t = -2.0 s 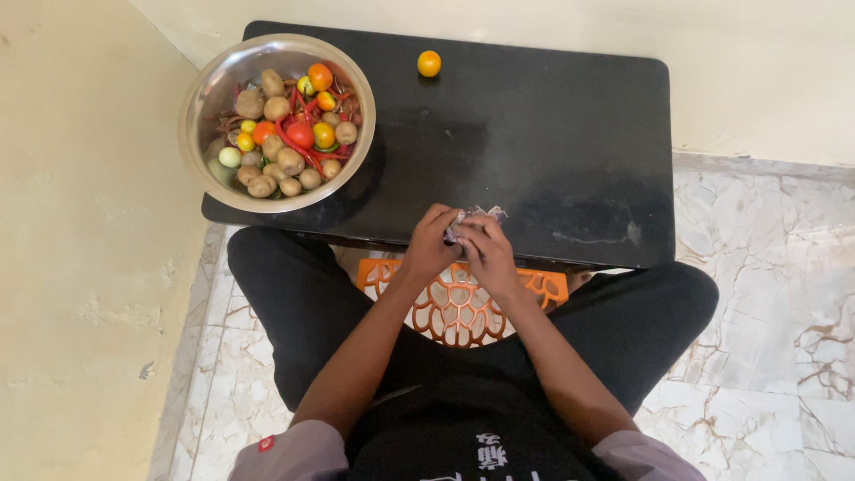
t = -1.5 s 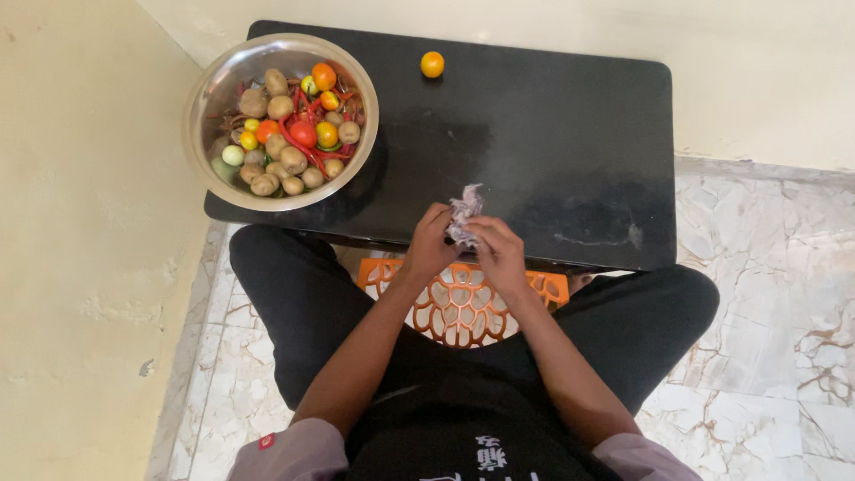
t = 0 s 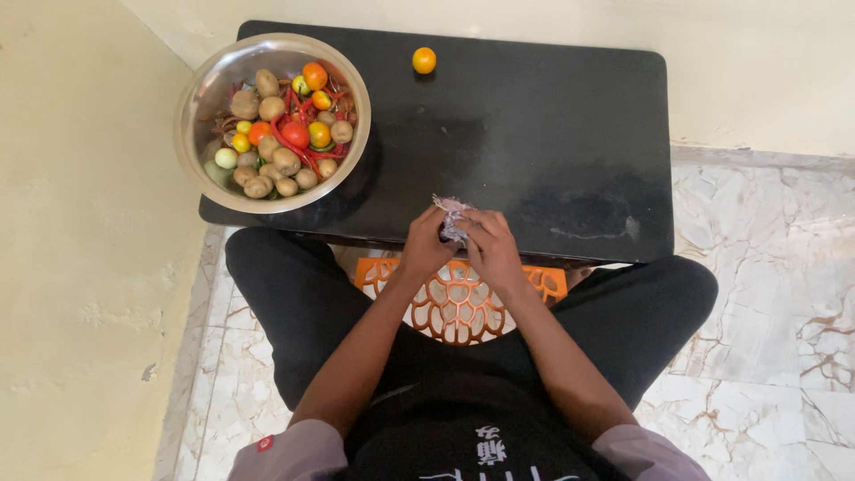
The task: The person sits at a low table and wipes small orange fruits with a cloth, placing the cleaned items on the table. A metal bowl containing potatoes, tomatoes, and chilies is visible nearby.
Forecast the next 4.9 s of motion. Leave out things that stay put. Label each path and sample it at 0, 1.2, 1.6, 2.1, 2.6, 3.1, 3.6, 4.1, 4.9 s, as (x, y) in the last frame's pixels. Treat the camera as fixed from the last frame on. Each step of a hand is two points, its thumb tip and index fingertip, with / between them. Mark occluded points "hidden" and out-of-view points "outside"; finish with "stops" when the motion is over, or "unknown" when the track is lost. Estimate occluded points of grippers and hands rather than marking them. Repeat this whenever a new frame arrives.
small orange tomato: hidden (456, 232) (456, 227) (456, 221) (456, 214) (463, 219) stops
frayed purple-white cloth: (453, 220) (458, 220) (459, 219) (460, 214) (471, 212) stops
right hand: (471, 235)/(461, 224) (475, 231)/(465, 215) (474, 240)/(461, 221) (469, 233)/(461, 221) (479, 224)/(474, 208) stops

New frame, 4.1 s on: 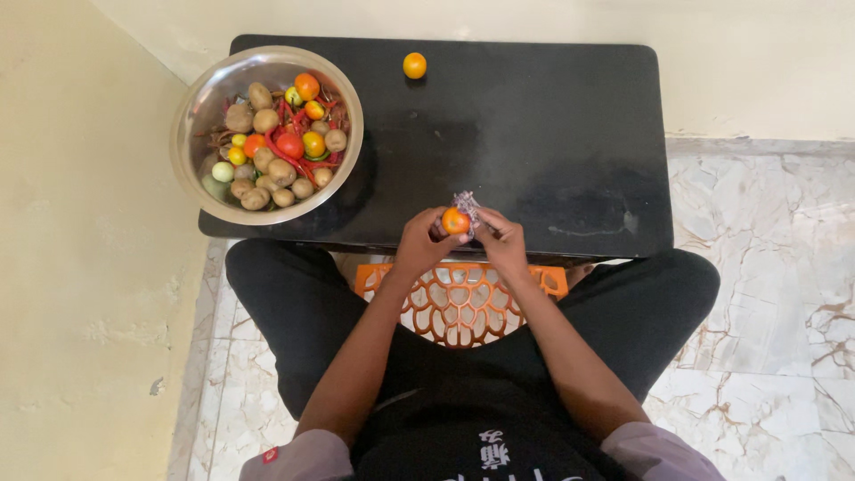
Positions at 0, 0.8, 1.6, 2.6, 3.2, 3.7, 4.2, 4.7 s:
frayed purple-white cloth: (468, 211) (466, 213) (461, 208) (459, 217) hidden hidden (496, 229) (453, 219)
left hand: (467, 238)/(457, 217) (467, 239)/(457, 209) (457, 228)/(444, 197) (454, 231)/(443, 202) (456, 227)/(440, 203) (457, 227)/(441, 201) (461, 230)/(444, 203) (456, 234)/(449, 206)
right hand: (474, 223)/(470, 206) (475, 223)/(468, 206) (475, 239)/(464, 214) (473, 234)/(462, 223) (693, 376)/(678, 384) (658, 383)/(652, 372) (513, 201)/(507, 196) (459, 234)/(453, 217)

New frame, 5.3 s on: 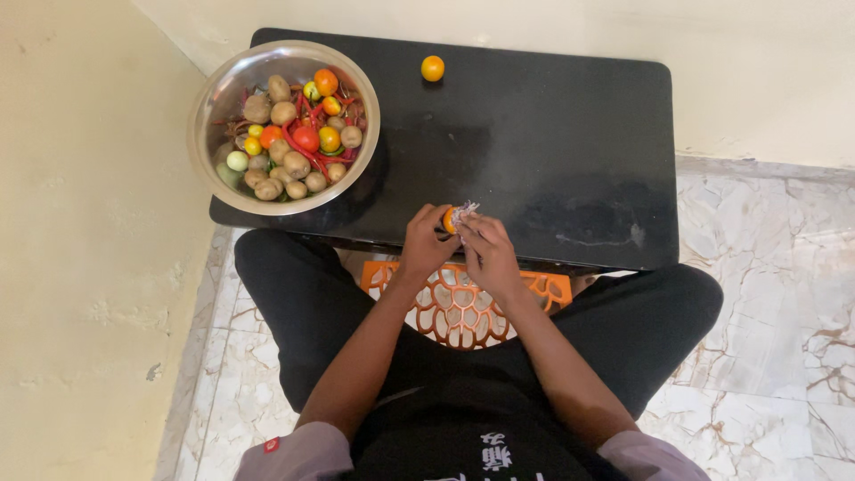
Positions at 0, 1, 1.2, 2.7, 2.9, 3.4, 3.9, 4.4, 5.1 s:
small orange tomato: (452, 220) (469, 231) (456, 224) (471, 240) (461, 223) (479, 239) (475, 236) (476, 228) (477, 238)
frayed purple-white cloth: (465, 216) (470, 219) (468, 218) (469, 224) (470, 223) (481, 222) stops
left hand: (460, 234)/(452, 205) (478, 250)/(472, 217) (465, 236)/(460, 209) (475, 253)/(476, 233) (467, 233)/(463, 204) (484, 259)/(479, 223) (468, 258)/(480, 220) (476, 252)/(471, 214) (470, 251)/(481, 222)
right hand: (466, 239)/(458, 224) (478, 217)/(471, 213) (468, 234)/(467, 217) (475, 221)/(465, 212) (477, 224)/(469, 207) (499, 217)/(479, 219) (497, 220)/(476, 218) (488, 220)/(477, 214) (490, 220)/(478, 219)

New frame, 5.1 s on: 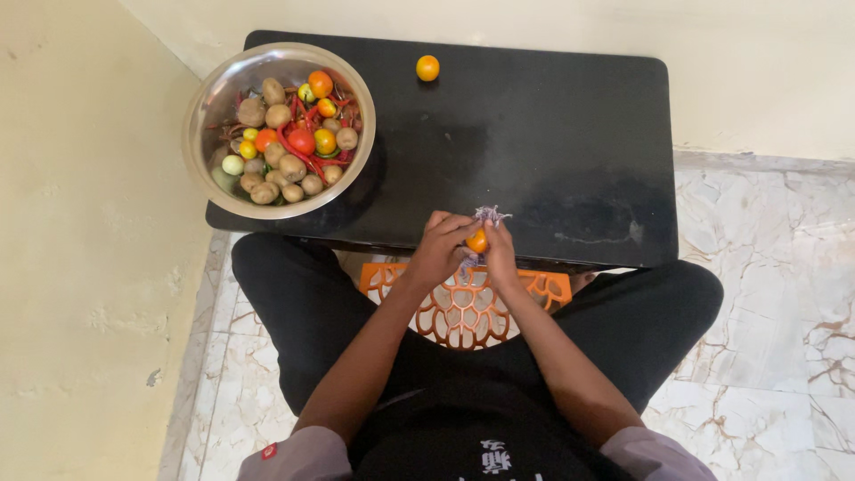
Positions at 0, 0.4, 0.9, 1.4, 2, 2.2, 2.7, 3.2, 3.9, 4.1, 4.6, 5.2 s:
small orange tomato: (477, 239) (483, 238) (481, 237) (482, 237) (483, 235) (487, 228) (481, 226) (459, 212) (461, 218) (488, 241) (458, 211) (457, 212)
frayed purple-white cloth: (485, 227) (482, 236) (475, 241) (475, 243) (475, 240) (495, 219) (487, 218) (470, 216) (469, 216) (490, 221) (471, 217) (472, 217)
left hand: (470, 252)/(481, 222) (532, 281)/(544, 223) outside/(808, 460) unknown
right hand: (490, 220)/(477, 220) (496, 216)/(479, 217) (496, 220)/(481, 222) (494, 219)/(480, 221) (497, 218)/(485, 222) (503, 214)/(488, 218) (498, 213)/(487, 212) (473, 231)/(478, 204) (472, 232)/(475, 205) (497, 217)/(484, 216) (476, 230)/(476, 208) (476, 230)/(474, 210)

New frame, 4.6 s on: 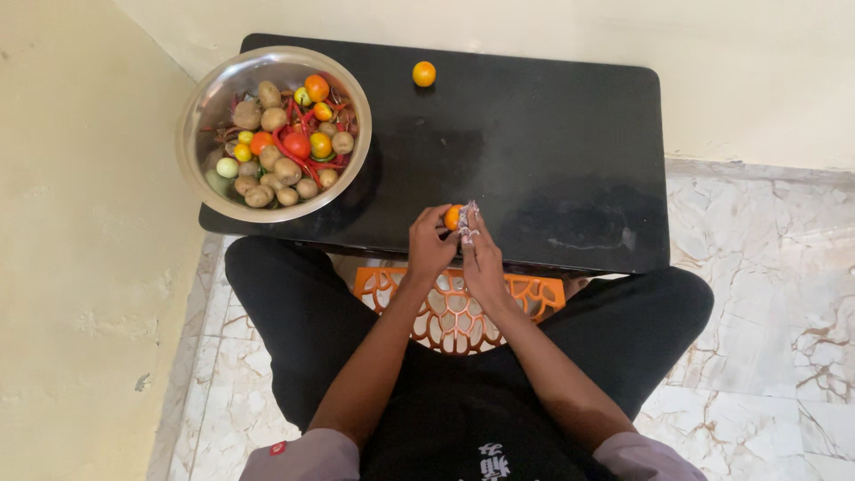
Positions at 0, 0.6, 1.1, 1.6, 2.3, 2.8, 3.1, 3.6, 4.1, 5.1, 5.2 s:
small orange tomato: (454, 216) (454, 217) (472, 230) (481, 242) (485, 243) (464, 229) (457, 223) (465, 220) (477, 230) (456, 213) (465, 223)
frayed purple-white cloth: (468, 223) (468, 222) (482, 221) (487, 224) (489, 226) (478, 224) (470, 226) (479, 229) (485, 227) (470, 225) (479, 226)
left hand: (460, 230)/(454, 204) (461, 232)/(455, 204) (476, 245)/(472, 216) (486, 254)/(484, 225) (491, 259)/(489, 230) (466, 242)/(466, 212) (462, 236)/(459, 211) (472, 234)/(462, 208) (478, 244)/(476, 215) (460, 230)/(455, 201) (469, 238)/(467, 208)
right hand: (472, 235)/(472, 214) (472, 235)/(470, 216) (484, 224)/(476, 214) (489, 221)/(476, 218) (495, 222)/(479, 219) (477, 232)/(474, 211) (472, 236)/(469, 216) (482, 225)/(473, 210) (491, 219)/(478, 208) (474, 234)/(472, 216) (480, 227)/(473, 222)

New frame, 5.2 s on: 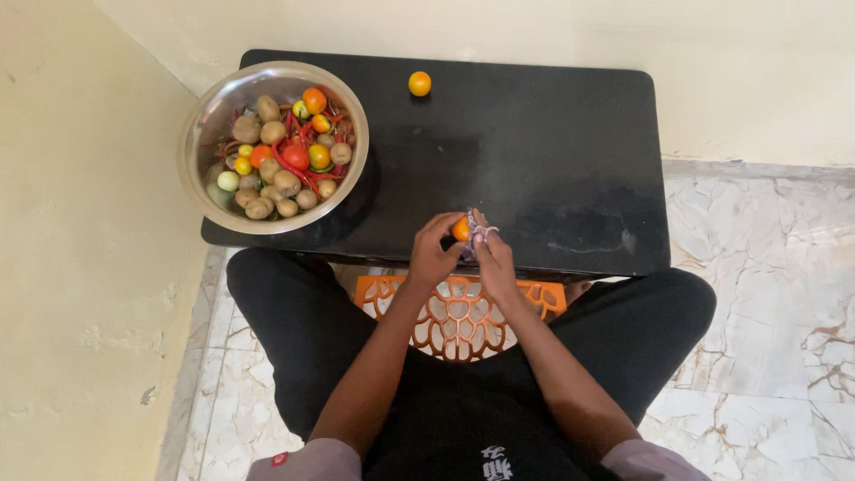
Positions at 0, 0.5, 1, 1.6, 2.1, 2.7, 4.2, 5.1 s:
small orange tomato: (462, 228) (454, 219) (460, 224) (479, 240) (461, 231) (463, 228) (453, 217) (477, 241)
left hand: (467, 244)/(463, 213) (460, 236)/(454, 201) (465, 239)/(460, 206) (481, 258)/(487, 219) (465, 244)/(465, 212) (464, 247)/(464, 214) (458, 235)/(450, 204) (482, 254)/(477, 227)
right hand: (478, 232)/(470, 227) (473, 242)/(475, 216) (476, 238)/(476, 216) (494, 224)/(480, 218) (475, 236)/(474, 218) (477, 234)/(476, 214) (469, 245)/(475, 220) (487, 227)/(480, 213)

